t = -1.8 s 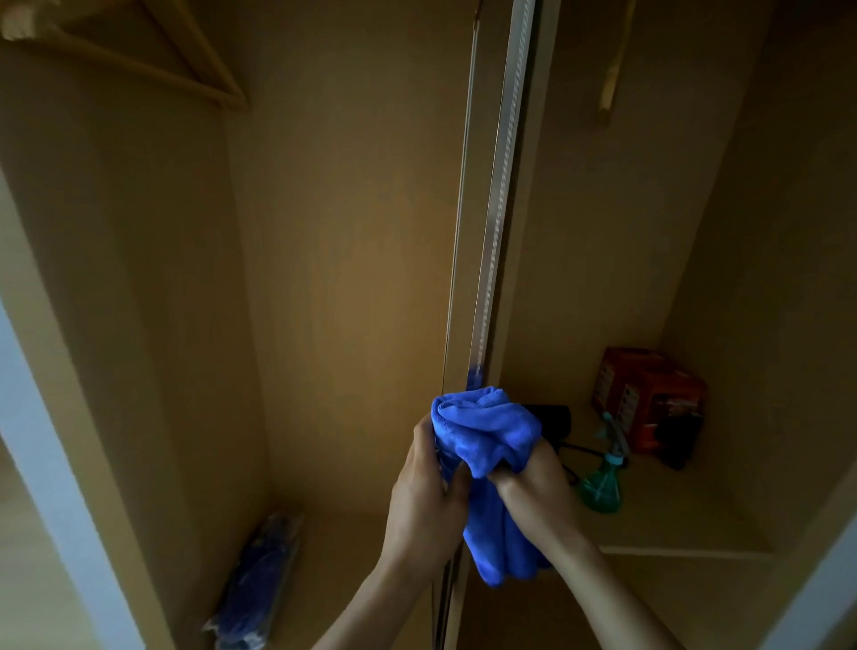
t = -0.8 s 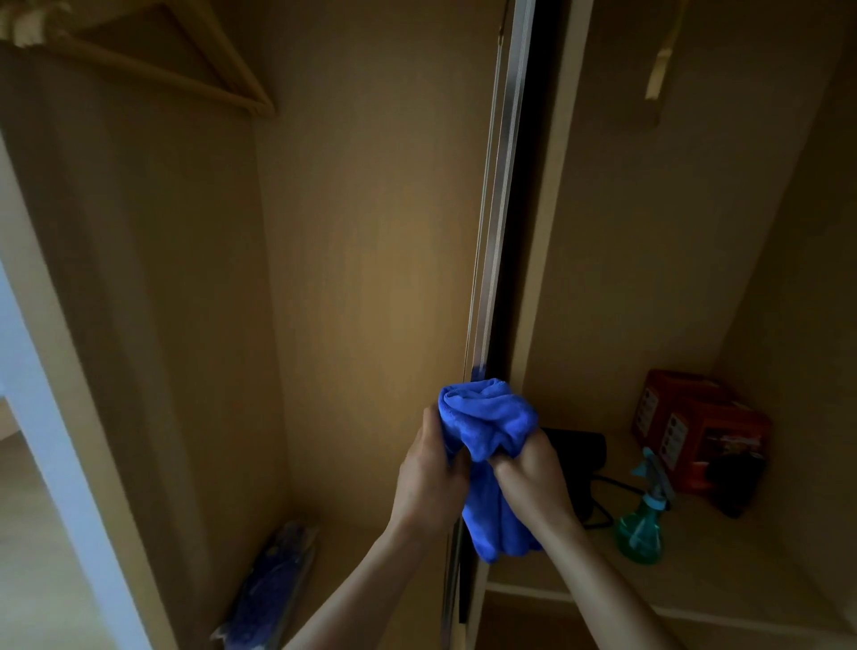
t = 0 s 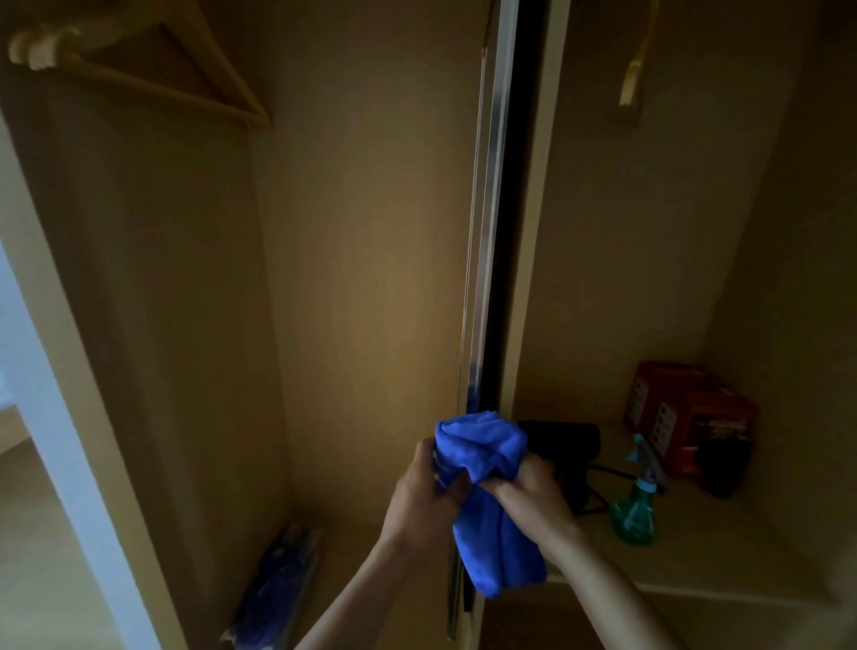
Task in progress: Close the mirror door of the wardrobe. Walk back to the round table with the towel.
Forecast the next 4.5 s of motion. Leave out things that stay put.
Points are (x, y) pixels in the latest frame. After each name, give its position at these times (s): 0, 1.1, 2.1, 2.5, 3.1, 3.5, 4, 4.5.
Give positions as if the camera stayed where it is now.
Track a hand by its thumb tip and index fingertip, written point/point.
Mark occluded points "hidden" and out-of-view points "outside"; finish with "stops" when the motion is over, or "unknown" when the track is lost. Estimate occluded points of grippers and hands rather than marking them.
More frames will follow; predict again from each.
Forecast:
blue towel: (490, 496) outside hidden hidden hidden hidden hidden hidden
left hand: (470, 472)/(455, 449) outside/(617, 642) unknown
right hand: (488, 475)/(485, 482) outside unknown

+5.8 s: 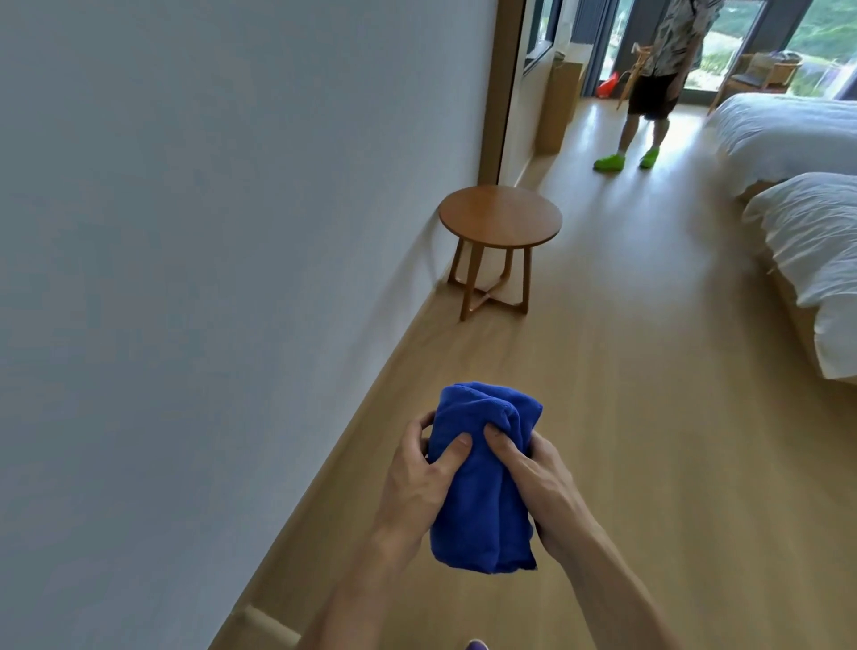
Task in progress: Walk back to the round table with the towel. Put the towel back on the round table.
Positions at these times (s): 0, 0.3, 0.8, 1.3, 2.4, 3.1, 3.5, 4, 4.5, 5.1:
blue towel: (483, 477) (533, 414) (515, 335) (522, 274) (558, 192) (575, 162) (596, 154) (579, 137) (550, 138) (548, 151)
left hand: (469, 431)/(447, 411) (523, 372)/(496, 360) (508, 303)/(492, 303) (518, 248)/(507, 254) (549, 178)/(541, 182) (566, 148)/(557, 157) (586, 141)/(577, 149) (568, 129)/(561, 133) (537, 131)/(530, 135) (537, 150)/(531, 153)
right hand: (487, 424)/(478, 427) (537, 366)/(525, 373) (521, 300)/(515, 309) (531, 246)/(527, 254) (564, 170)/(561, 175) (579, 147)/(575, 151) (598, 139)/(594, 144) (578, 124)/(576, 127) (545, 129)/(545, 134) (541, 144)/(536, 148)

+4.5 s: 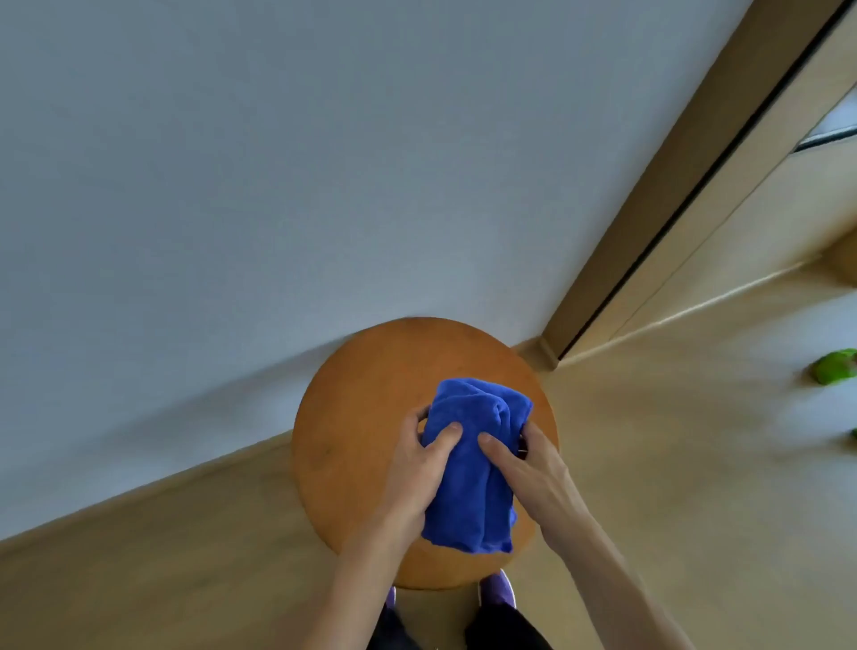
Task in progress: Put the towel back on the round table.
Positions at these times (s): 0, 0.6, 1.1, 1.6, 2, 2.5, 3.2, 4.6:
blue towel: (474, 465) (497, 461) (456, 477) (434, 464) (438, 457) (440, 439) (425, 441) (431, 442)
left hand: (458, 416)/(444, 403) (467, 436)/(447, 431) (432, 457)/(412, 448) (407, 451)/(403, 442) (394, 440)/(407, 438) (399, 424)/(408, 429) (401, 436)/(370, 433) (392, 419)/(386, 419)
right hand: (481, 431)/(492, 430) (490, 431)/(491, 419) (448, 458)/(454, 450) (432, 448)/(432, 438) (433, 438)/(426, 429) (451, 414)/(445, 407) (445, 412)/(450, 380) (449, 431)/(458, 429)

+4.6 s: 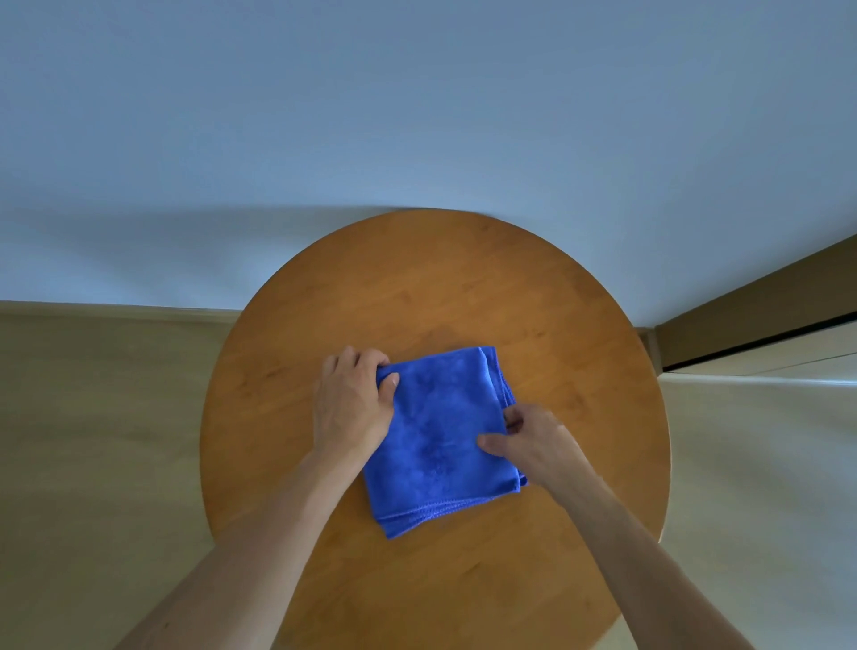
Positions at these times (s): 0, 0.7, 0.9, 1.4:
left hand: (395, 372)/(385, 365) (395, 361)/(386, 367) (399, 366)/(387, 360) (394, 386)/(375, 343)
right hand: (480, 434)/(496, 436) (511, 408)/(507, 392) (519, 411)/(514, 391) (468, 349)/(485, 316)

